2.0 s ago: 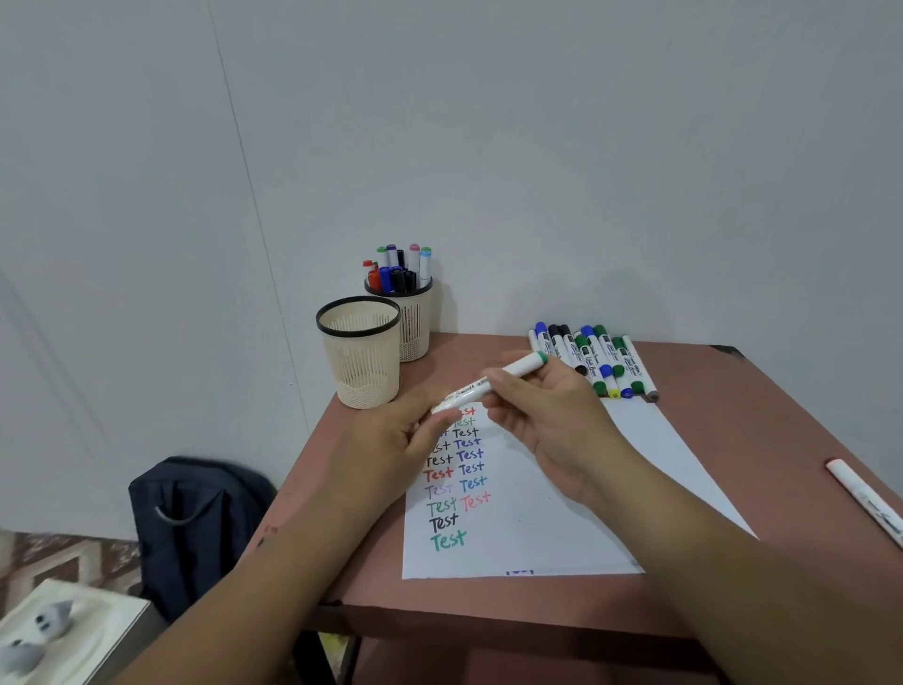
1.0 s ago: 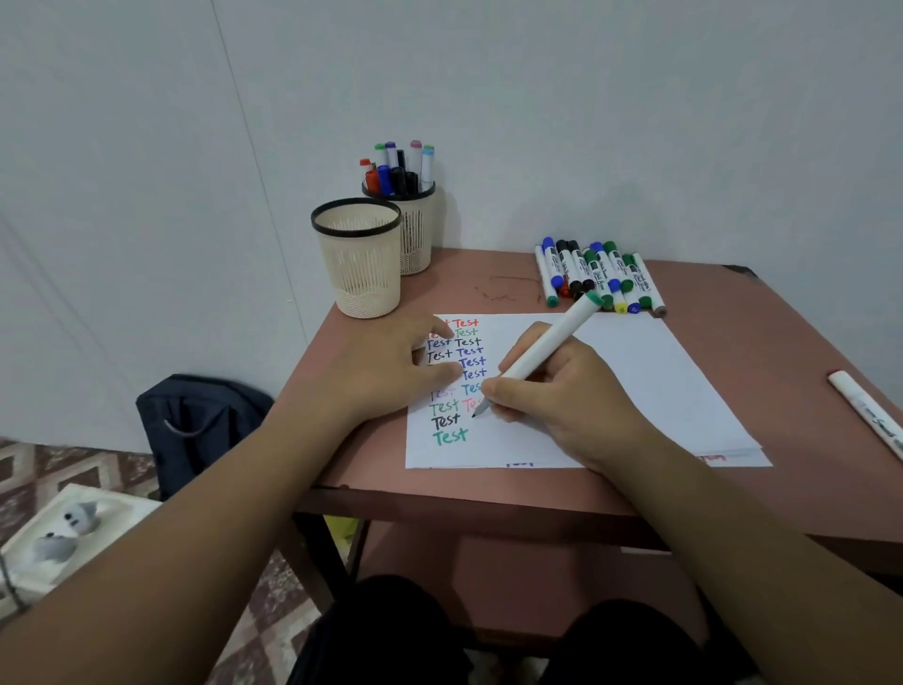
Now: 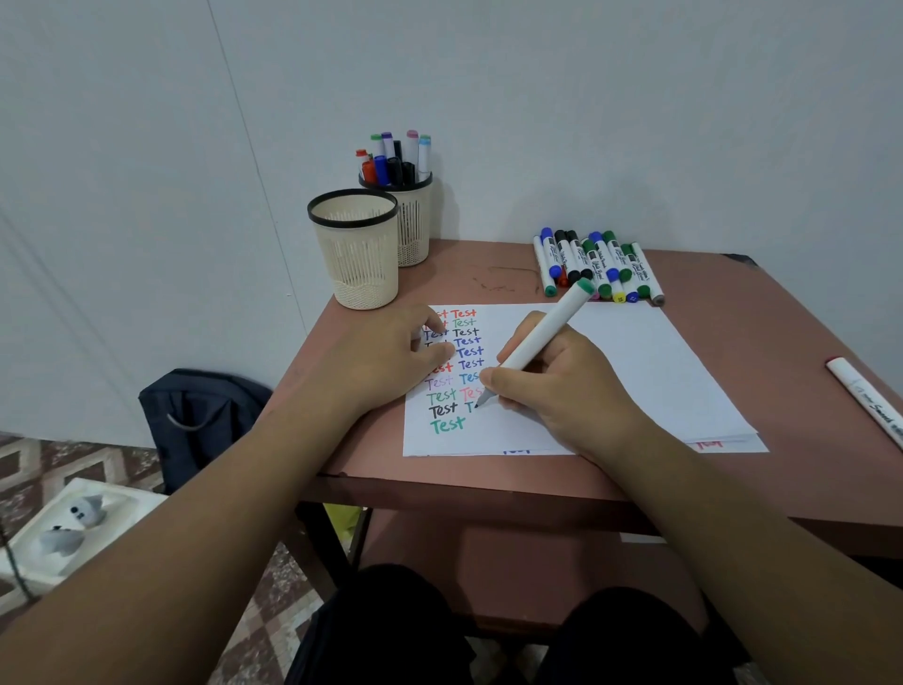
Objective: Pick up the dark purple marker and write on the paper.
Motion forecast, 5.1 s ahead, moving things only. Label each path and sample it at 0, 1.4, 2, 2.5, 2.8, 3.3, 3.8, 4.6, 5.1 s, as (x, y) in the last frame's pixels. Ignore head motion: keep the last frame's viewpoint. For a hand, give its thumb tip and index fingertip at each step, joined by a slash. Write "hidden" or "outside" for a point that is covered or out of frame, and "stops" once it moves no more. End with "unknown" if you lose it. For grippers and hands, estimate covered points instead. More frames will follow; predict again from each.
white marker with green ends: (536, 342) (549, 332) (548, 332) (549, 331) (568, 324) (545, 331) (525, 346) (523, 329) (459, 200)
left hand: (450, 339)/(440, 324) (450, 339)/(441, 326) (451, 339)/(441, 326) (452, 340)/(444, 328) (424, 322)/(426, 303) (454, 343)/(466, 328) (453, 355)/(459, 352) (479, 351)/(468, 300) (461, 335)/(443, 314)
right hand: (484, 372)/(508, 363) (495, 358)/(516, 354) (494, 360)/(517, 354) (497, 361)/(516, 354) (505, 345)/(522, 337) (505, 343)/(515, 325) (490, 362)/(492, 342) (508, 346)/(511, 312) (463, 216)/(467, 205)

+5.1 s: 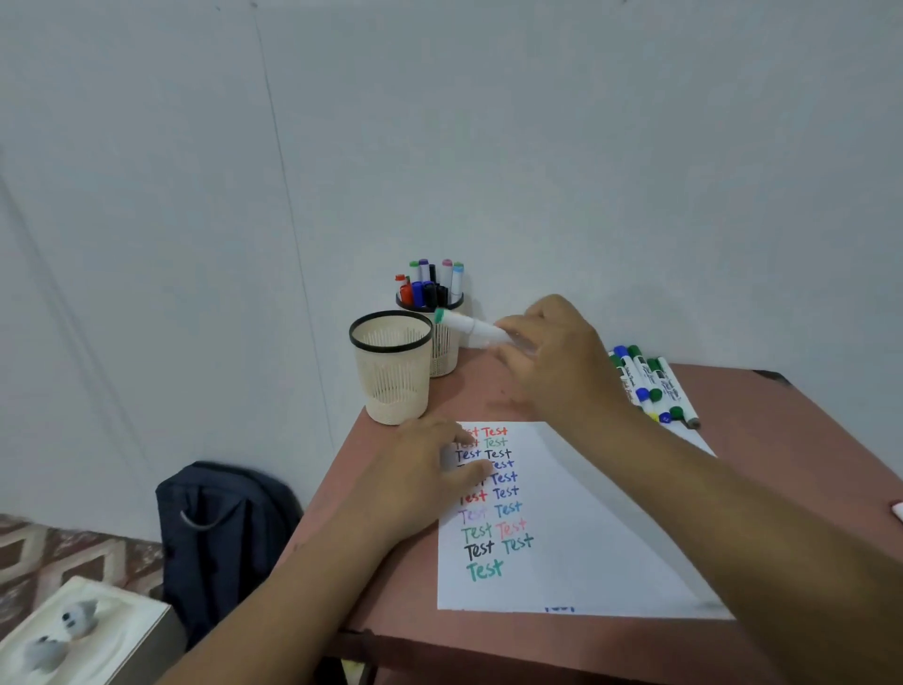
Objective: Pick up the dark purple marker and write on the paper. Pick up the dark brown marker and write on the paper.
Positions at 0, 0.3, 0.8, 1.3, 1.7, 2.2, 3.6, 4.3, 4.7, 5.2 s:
white marker with green ends: (494, 335) (479, 247) (449, 276) stops
white marker with green ends: (575, 390) (575, 390) (575, 390) (575, 390) (572, 384) (549, 391) (603, 454) (601, 530) (602, 532) (612, 528)
left hand: (493, 462)/(474, 435) (483, 453)/(471, 427) (484, 450)/(470, 423) (483, 452)/(470, 422) (482, 451)/(469, 422) (484, 450)/(467, 418) (462, 419)/(470, 417) (493, 514)/(479, 482) stops
right hand: (496, 346)/(499, 335) (471, 254)/(491, 188) (451, 282)/(448, 243) (545, 345)/(517, 350) (592, 407)/(568, 409) (552, 415)/(526, 408) (584, 437)/(602, 416) (537, 539)/(551, 528) (538, 537)/(552, 529) (541, 531)/(555, 526)

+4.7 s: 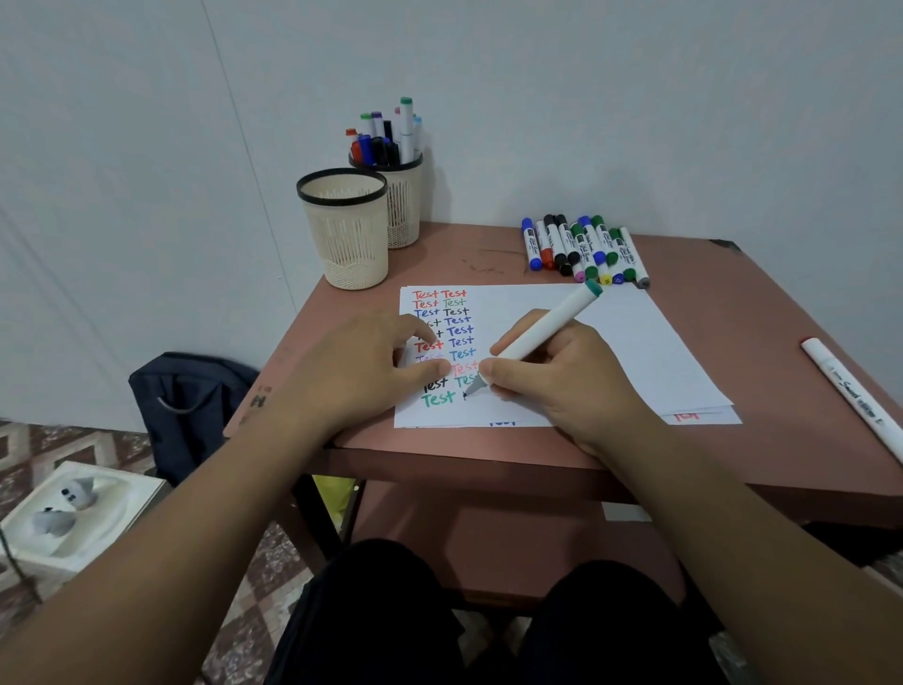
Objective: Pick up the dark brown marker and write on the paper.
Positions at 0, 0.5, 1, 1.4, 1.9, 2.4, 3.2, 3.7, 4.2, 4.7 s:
white marker with green ends: (535, 336) (543, 332) (541, 333) (546, 330) (547, 331) (549, 328) (562, 325) (529, 338) (506, 350) (477, 331)
left hand: (447, 356)/(435, 332) (447, 357)/(435, 333) (447, 357)/(435, 333) (446, 356)/(434, 335) (447, 357)/(435, 334) (446, 358)/(433, 335) (410, 340)/(433, 291) (428, 356)/(451, 288) (427, 366)/(460, 301) (436, 344)/(444, 329)
right hand: (485, 367)/(498, 358) (488, 361)/(501, 356) (488, 360)/(500, 356) (495, 360)/(507, 358) (496, 362)/(508, 360) (500, 355)/(509, 356) (502, 346)/(511, 333) (497, 347)/(501, 335) (477, 360)/(476, 346) (485, 356)/(492, 293)

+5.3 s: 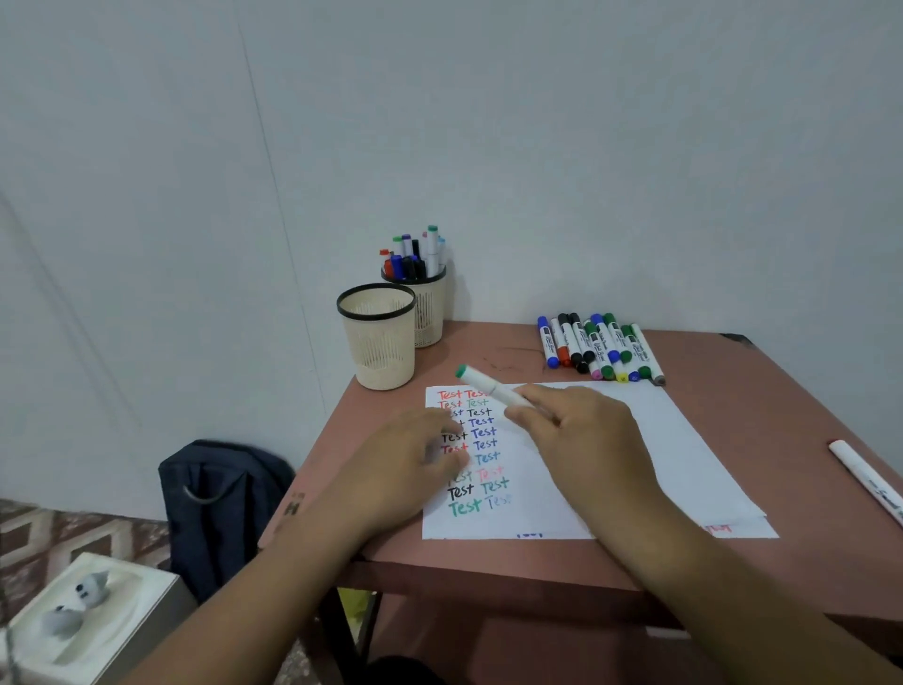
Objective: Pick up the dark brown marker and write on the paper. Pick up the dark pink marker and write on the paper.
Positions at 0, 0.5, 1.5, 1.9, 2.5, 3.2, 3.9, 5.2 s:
white marker with green ends: (508, 395) (436, 220) (404, 299) stops
white marker with blue cap: (547, 342) (547, 342) (547, 342) (541, 336) (484, 384) (478, 405) (528, 348) (530, 349)
left hand: (468, 448)/(463, 423) (462, 433)/(447, 406) (465, 435)/(449, 408) (465, 435)/(449, 407) (462, 424)/(457, 383) (455, 424)/(463, 400) (462, 369)/(460, 374) (452, 382)/(465, 383)
right hand: (510, 401)/(508, 386) (429, 219)/(429, 216) (552, 348)/(538, 345) (566, 356)/(555, 368) (540, 342)/(521, 346) (500, 377)/(493, 385) (505, 358)/(513, 355) (509, 360)/(516, 357)

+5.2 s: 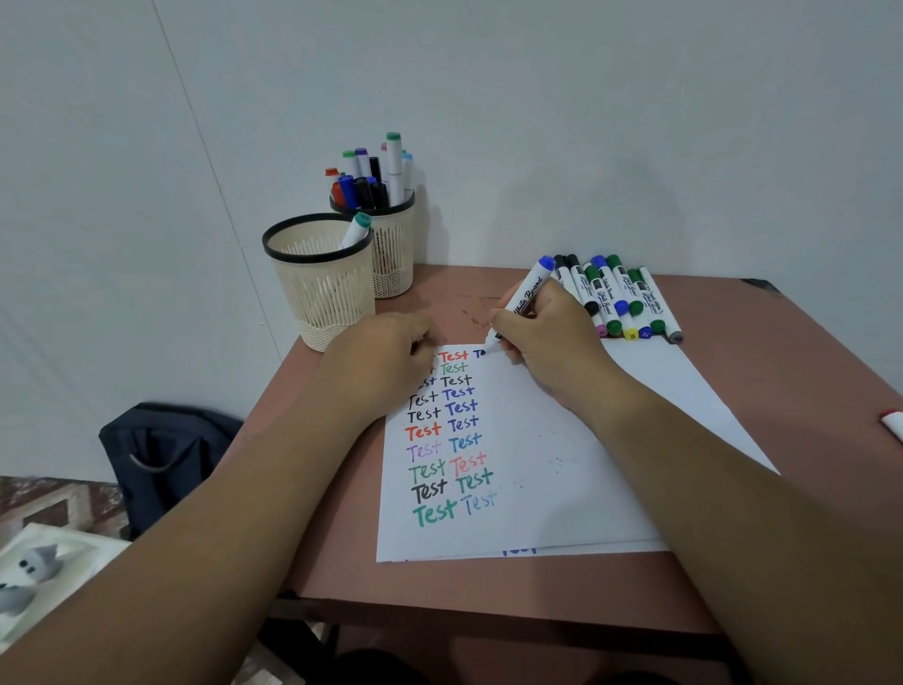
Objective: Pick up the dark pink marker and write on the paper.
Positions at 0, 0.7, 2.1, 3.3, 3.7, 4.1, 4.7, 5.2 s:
white marker with blue cap: (521, 301) (524, 300) (527, 285) (486, 320) (469, 305) (522, 269) (359, 111) (292, 249)
left hand: (423, 342)/(440, 342) (426, 343)/(440, 343) (440, 349)/(445, 292) (440, 347)/(459, 282) (452, 330)/(447, 309) (453, 352)/(430, 348) stops
right hand: (495, 314)/(503, 310) (500, 311)/(507, 307) (501, 301)/(505, 287) (475, 326)/(476, 314) (473, 320)/(466, 277) (533, 279)/(519, 252) (360, 120)/(378, 23) (408, 192)/(394, 184)

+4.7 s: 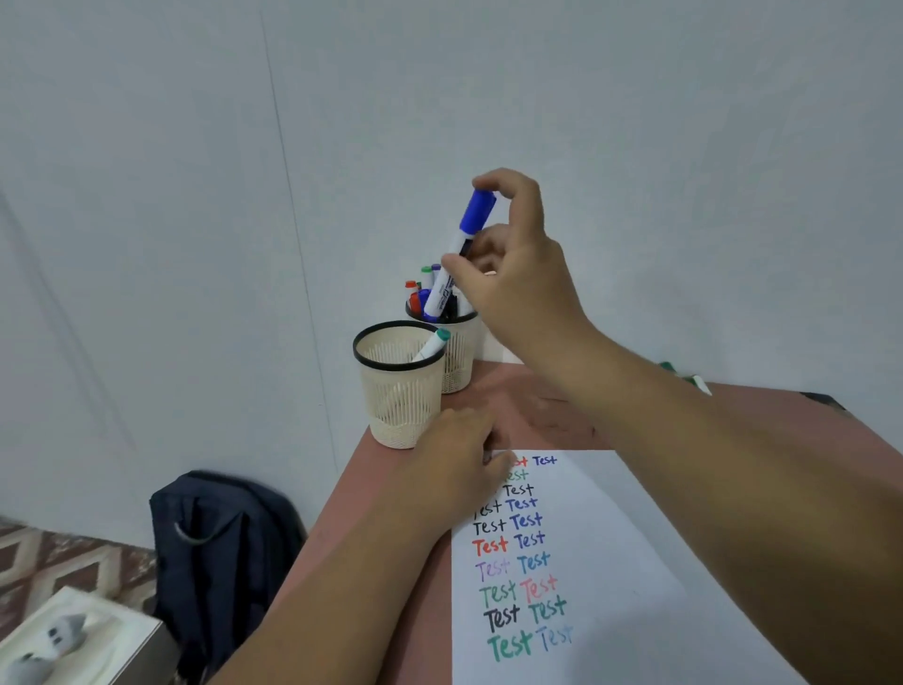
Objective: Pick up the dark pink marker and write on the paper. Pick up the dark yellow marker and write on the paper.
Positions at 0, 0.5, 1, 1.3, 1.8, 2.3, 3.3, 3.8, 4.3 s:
white marker with blue cap: (457, 256) (378, 355) stops
white marker with red cap: (616, 394) (616, 394) (616, 394) (607, 397) (580, 373) (551, 421) (588, 433) (613, 428) (599, 438)
left hand: (512, 450)/(493, 452) (511, 451)/(496, 451) (515, 450)/(500, 451) (513, 449)/(502, 451) (521, 435)/(514, 384) (512, 428)/(512, 412) (535, 440)/(532, 433) (524, 423)/(516, 406) (517, 445)/(511, 433)
right hand: (454, 259)/(478, 192) (483, 310)/(471, 303) (620, 435)/(604, 414) (606, 413)/(589, 416) (622, 361)/(598, 351) (578, 414)/(570, 399) (551, 431)/(552, 421) (582, 406)/(576, 416) (549, 445)/(563, 432)

